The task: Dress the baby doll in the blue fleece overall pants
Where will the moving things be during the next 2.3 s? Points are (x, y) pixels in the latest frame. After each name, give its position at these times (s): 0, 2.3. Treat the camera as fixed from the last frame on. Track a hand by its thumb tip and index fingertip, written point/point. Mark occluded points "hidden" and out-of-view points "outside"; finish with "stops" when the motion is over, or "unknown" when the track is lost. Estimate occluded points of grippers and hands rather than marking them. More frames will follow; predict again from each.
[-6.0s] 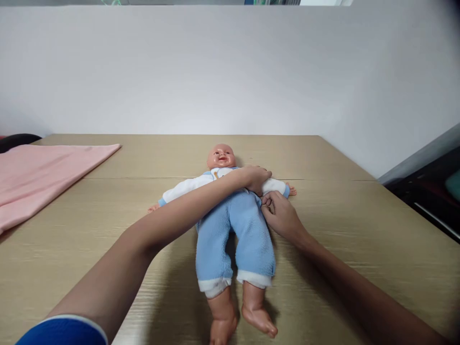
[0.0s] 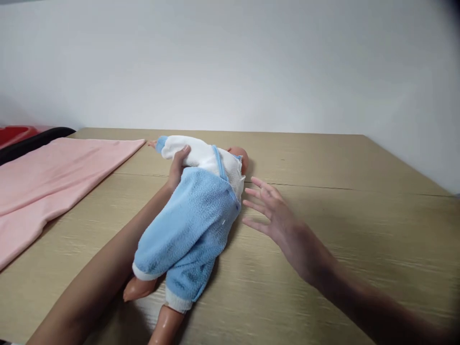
right hand: (261, 190)/(249, 181) (309, 202)/(298, 202)

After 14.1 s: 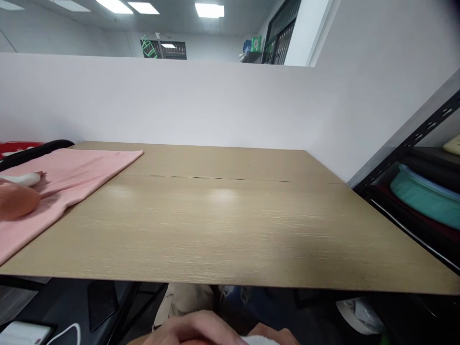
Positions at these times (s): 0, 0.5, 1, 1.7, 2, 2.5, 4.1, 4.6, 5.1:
baby doll in white outfit: (202, 333) (215, 322) (223, 280) (221, 227) (221, 218) (223, 199) (223, 189) (221, 185) (221, 185)

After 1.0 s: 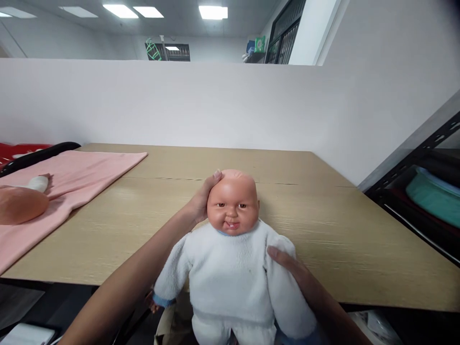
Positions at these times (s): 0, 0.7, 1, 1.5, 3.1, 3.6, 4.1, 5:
baby doll in white outfit: (231, 299) (226, 233) (226, 224) (228, 203) (227, 192) stops
blue fleece overall pants: (262, 315) (262, 315) (262, 315) (262, 315) (262, 315) (262, 315) (262, 315) (260, 340)
left hand: (220, 169)/(234, 181) (223, 167)/(234, 183) (224, 164)/(234, 180) (229, 154)/(237, 168) (214, 155)/(223, 162) (230, 173)/(228, 178) (253, 339)/(256, 337) (221, 341)/(223, 319)
right hand: (243, 230)/(239, 208) (248, 204)/(240, 212) (250, 205)/(249, 199) (253, 206)/(257, 191) (255, 208)/(258, 190) (262, 205)/(261, 195) (264, 337)/(264, 304) (293, 320)/(282, 315)

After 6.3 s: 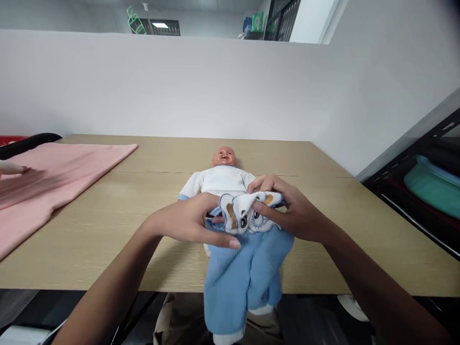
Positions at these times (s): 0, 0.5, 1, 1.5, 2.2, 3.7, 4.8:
blue fleece overall pants: (246, 257) (238, 253) (236, 253) (236, 257) (221, 308) (218, 284) (223, 282)
left hand: (242, 240)/(233, 225) (240, 219)/(236, 216) (236, 217)/(230, 211) (219, 250)/(226, 227) (215, 308)/(227, 274) (203, 260)/(211, 252) (206, 272)/(209, 261)
right hand: (253, 204)/(267, 205) (264, 240)/(255, 211) (272, 234)/(263, 199) unknown

